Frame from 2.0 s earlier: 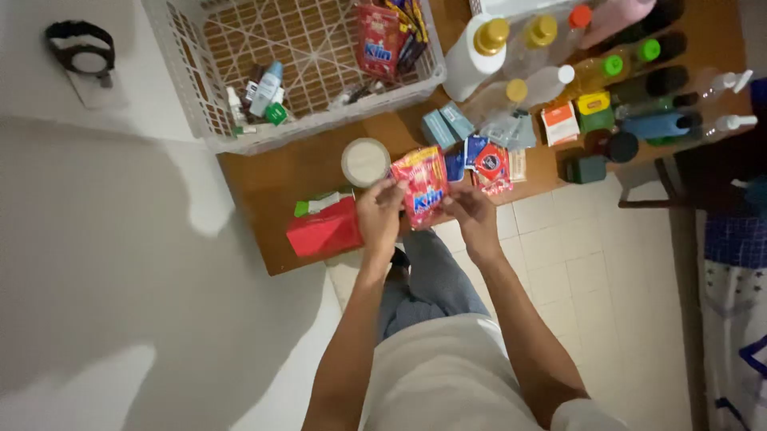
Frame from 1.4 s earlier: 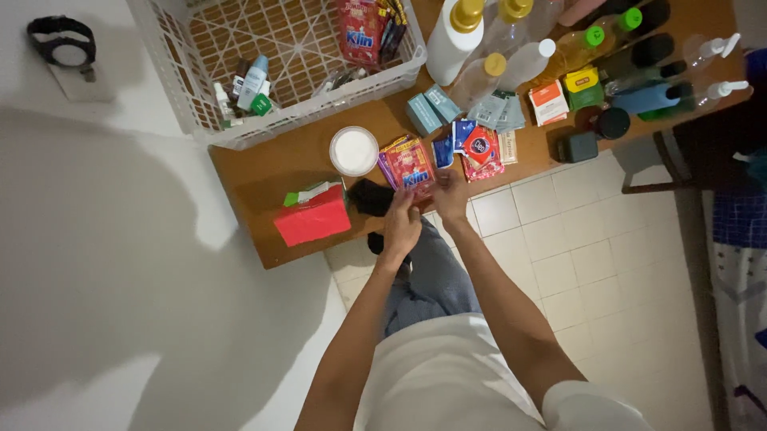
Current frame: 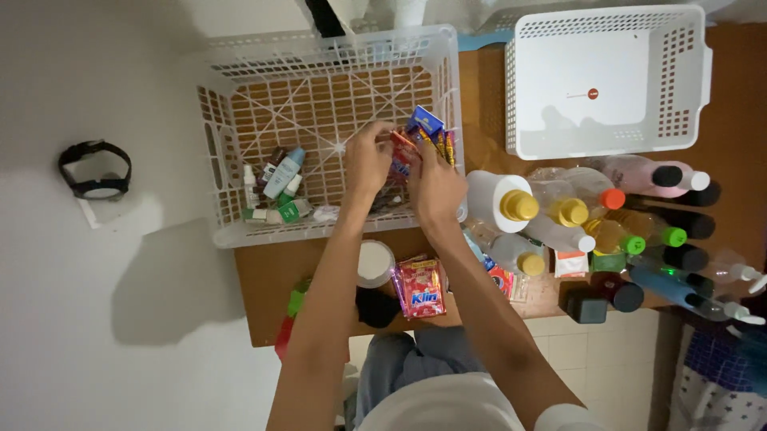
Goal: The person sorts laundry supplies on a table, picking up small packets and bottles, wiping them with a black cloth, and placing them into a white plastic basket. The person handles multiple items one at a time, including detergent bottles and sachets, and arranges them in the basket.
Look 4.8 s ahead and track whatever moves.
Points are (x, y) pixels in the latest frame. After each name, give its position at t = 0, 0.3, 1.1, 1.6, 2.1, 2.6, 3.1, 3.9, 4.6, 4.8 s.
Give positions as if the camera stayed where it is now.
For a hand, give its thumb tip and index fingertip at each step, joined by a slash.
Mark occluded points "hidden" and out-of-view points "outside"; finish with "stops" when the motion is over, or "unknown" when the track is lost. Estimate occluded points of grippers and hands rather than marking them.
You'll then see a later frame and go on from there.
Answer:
red Klin detergent sachet: (404, 152) (394, 168) (423, 346) (428, 308) (419, 318) (422, 298) (422, 298) hidden hidden hidden
red sachet with yellow top strip: hidden (403, 149) (403, 149) (403, 149) (403, 149) (405, 159) (392, 164) (426, 293) (419, 281) (420, 292)
left hand: (387, 141)/(391, 123) (380, 166)/(377, 156) (407, 336)/(406, 330) (426, 345)/(416, 321) (420, 346)/(424, 326) (388, 155)/(382, 132) (381, 169)/(389, 150) (409, 328)/(404, 311) (419, 338)/(425, 320) (399, 271)/(403, 259)
right hand: (418, 160)/(420, 144) (413, 179)/(411, 174) (446, 362)/(450, 340) (446, 316)/(448, 306) (440, 334)/(442, 320) (427, 184)/(429, 154) (400, 183)/(405, 178) (448, 342)/(451, 333) (439, 327)/(444, 313) (431, 277)/(437, 260)

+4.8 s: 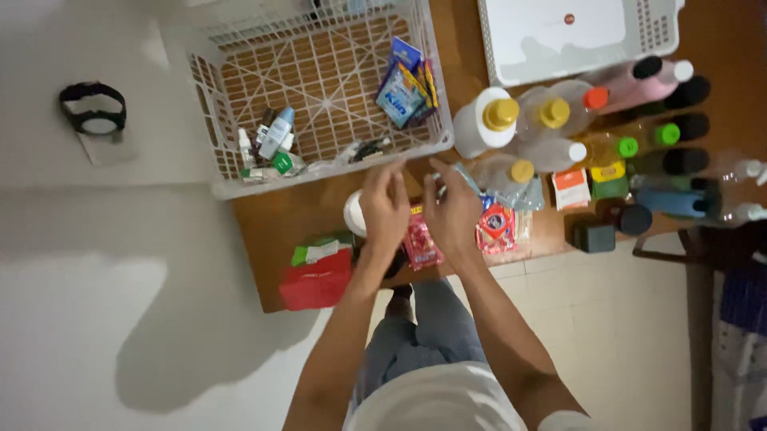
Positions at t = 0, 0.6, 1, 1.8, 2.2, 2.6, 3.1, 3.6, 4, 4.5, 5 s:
light blue Klin detergent sachet: (401, 96) (401, 91) (394, 117) (428, 231) (425, 226) (423, 237) (423, 237) (423, 237) (423, 237) hidden hidden
light blue Klin detergent sachet: hidden hidden (415, 93) (415, 93) (415, 93) (415, 93) (413, 86) (398, 93) (381, 153) (424, 249) (424, 237)
left hand: (397, 175)/(400, 161) (389, 84)/(386, 60) (378, 110)/(371, 88) (420, 250)/(404, 227) (432, 270)/(424, 243) (397, 153)/(401, 131) (400, 83)/(411, 56) (388, 86)/(389, 75) (363, 169)/(355, 165) (407, 256)/(399, 241) (431, 284)/(424, 253)
right hand: (427, 177)/(432, 161) (415, 86)/(422, 68) (406, 111)/(405, 99) (448, 256)/(451, 244) (441, 247)/(450, 232) (430, 161)/(439, 142) (415, 98)/(430, 75) (409, 109)/(424, 74) (410, 186)/(434, 157) (443, 261)/(444, 250) (444, 251)/(453, 240)

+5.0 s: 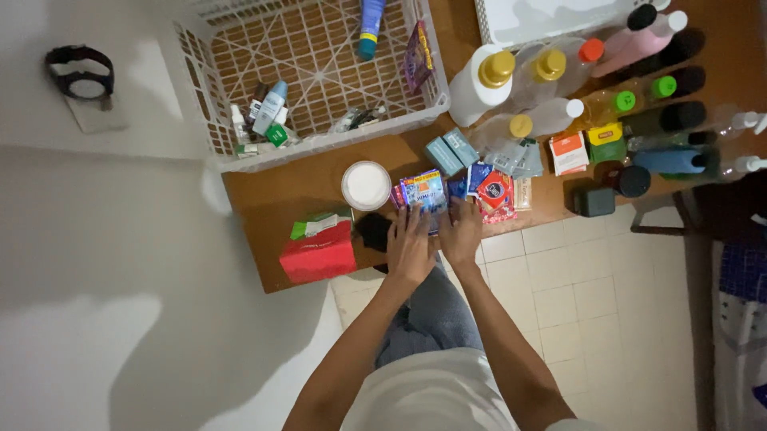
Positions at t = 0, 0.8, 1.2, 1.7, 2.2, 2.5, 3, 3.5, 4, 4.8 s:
purple Klin detergent sachet: (417, 57) (416, 57) (409, 60) (380, 56) (425, 206) (427, 202) (422, 195) stops
blue squeeze tube: (372, 22) (372, 22) (372, 22) (372, 22) (372, 22) (372, 22) (372, 22) (372, 22) outside (377, 68)
left hand: (432, 243)/(425, 212) (404, 44)/(408, 13) (399, 40)/(402, 21) (366, 50)/(355, 43) (411, 202)/(406, 202) (418, 212)/(401, 193) (424, 221)/(417, 199) (371, 91)/(371, 81) outside (375, 47)/(369, 39)
right hand: (445, 211)/(453, 200) (416, 66)/(416, 42) (411, 74)/(408, 50) (419, 84)/(425, 57) (446, 217)/(445, 202) (447, 216)/(453, 204) (432, 217)/(445, 194) (415, 128)/(414, 112) (372, 7)/outside (375, 72)/(387, 47)

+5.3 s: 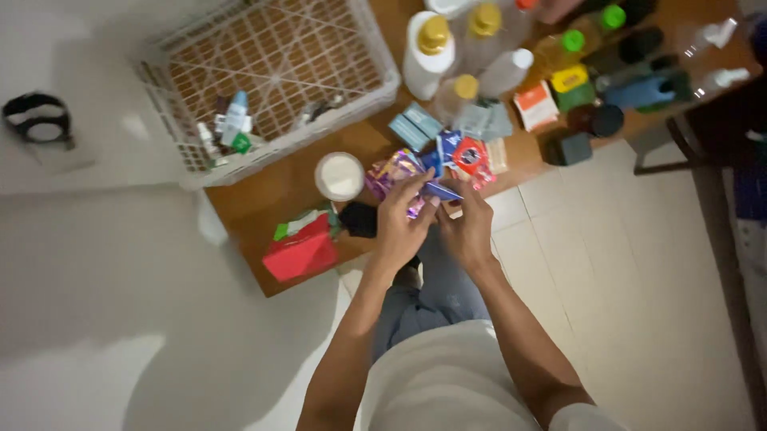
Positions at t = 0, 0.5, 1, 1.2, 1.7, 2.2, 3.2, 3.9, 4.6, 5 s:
blue squeeze tube: (440, 192) (537, 173) (537, 158) (536, 159) (538, 158) (546, 167) stops
small clear plastic packet: hidden hidden hidden hidden hidden hidden (271, 117) (268, 98) (288, 169) (330, 208)
left hand: (436, 200)/(431, 169) (543, 181)/(537, 155) (543, 168)/(537, 141) (539, 170)/(535, 141) (533, 169)/(530, 142) (509, 191)/(505, 163) (252, 122)/(250, 108) (258, 108)/(261, 98) (266, 168)/(267, 158) (297, 220)/(292, 201)
right hand: (435, 203)/(442, 181) (536, 176)/(550, 160) (547, 158)/(557, 143) (543, 160)/(554, 150) (544, 155)/(555, 150) (521, 194)/(538, 186) (279, 96)/(267, 85) (264, 80)/(256, 79) (294, 174)/(292, 152) (338, 210)/(344, 198)

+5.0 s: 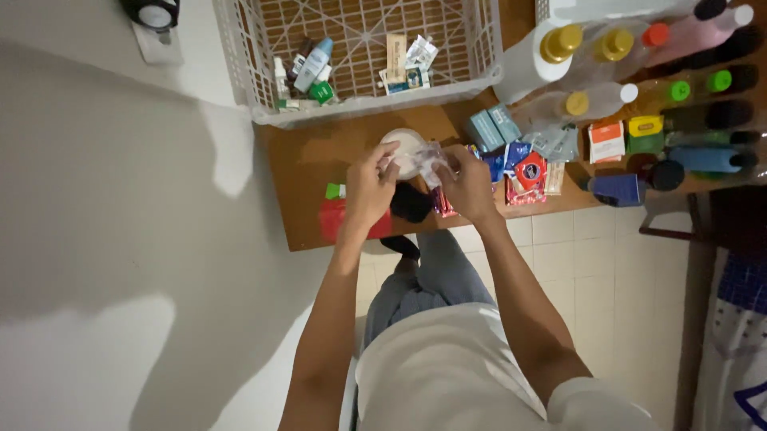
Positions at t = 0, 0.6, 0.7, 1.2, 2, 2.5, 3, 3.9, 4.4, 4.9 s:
small clear plastic packet: (424, 162) (411, 162) (405, 157) (420, 128) (434, 117) (434, 117) (434, 117) hidden hidden hidden
small clear plastic packet: (356, 95) (356, 95) (356, 95) (356, 95) (371, 91) (379, 89) (379, 91) (437, 129) (446, 124) (440, 122)
left hand: (398, 164)/(398, 142) (390, 170)/(392, 153) (389, 169)/(392, 151) (393, 149)/(392, 132) (367, 68)/(366, 64) (372, 89)/(368, 86) (370, 84)/(367, 80) (438, 111)/(440, 102) (445, 142)/(446, 115) (342, 94)/(342, 72)
right hand: (435, 165)/(442, 155) (419, 163)/(426, 157) (414, 157)/(421, 148) (440, 136)/(440, 128) (393, 66)/(388, 63) (381, 80)/(378, 83) (377, 91)/(376, 86) (449, 125)/(454, 110) (460, 122)/(466, 117) (390, 93)/(389, 81)

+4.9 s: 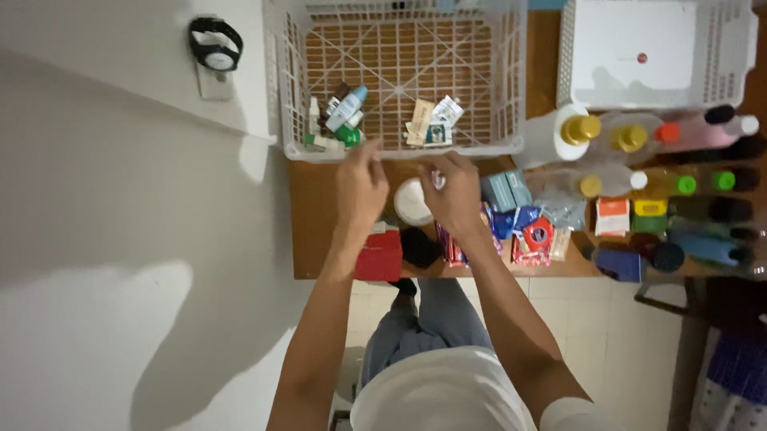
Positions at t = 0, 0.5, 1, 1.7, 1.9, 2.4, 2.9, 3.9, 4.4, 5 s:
small green box: (349, 136) (356, 132) (380, 126) (580, 293) (592, 282) (584, 268) (590, 264) (596, 254) (596, 254) hidden
left hand: (377, 160)/(381, 141) (342, 109)/(340, 119) (370, 90)/(369, 95) (586, 314)/(595, 300) (594, 308)/(601, 287) (594, 281)/(598, 261) (601, 279)/(604, 258) (566, 279)/(579, 257) (360, 179)/(358, 156) (350, 123)/(336, 121)
right hand: (423, 168)/(423, 158) (351, 130)/(348, 114) (377, 137)/(374, 102) (581, 314)/(615, 305) (600, 308)/(634, 304) (598, 292)/(625, 280) (588, 293)/(620, 276) (565, 291)/(577, 276) (416, 183)/(415, 170) (361, 105)/(346, 87)

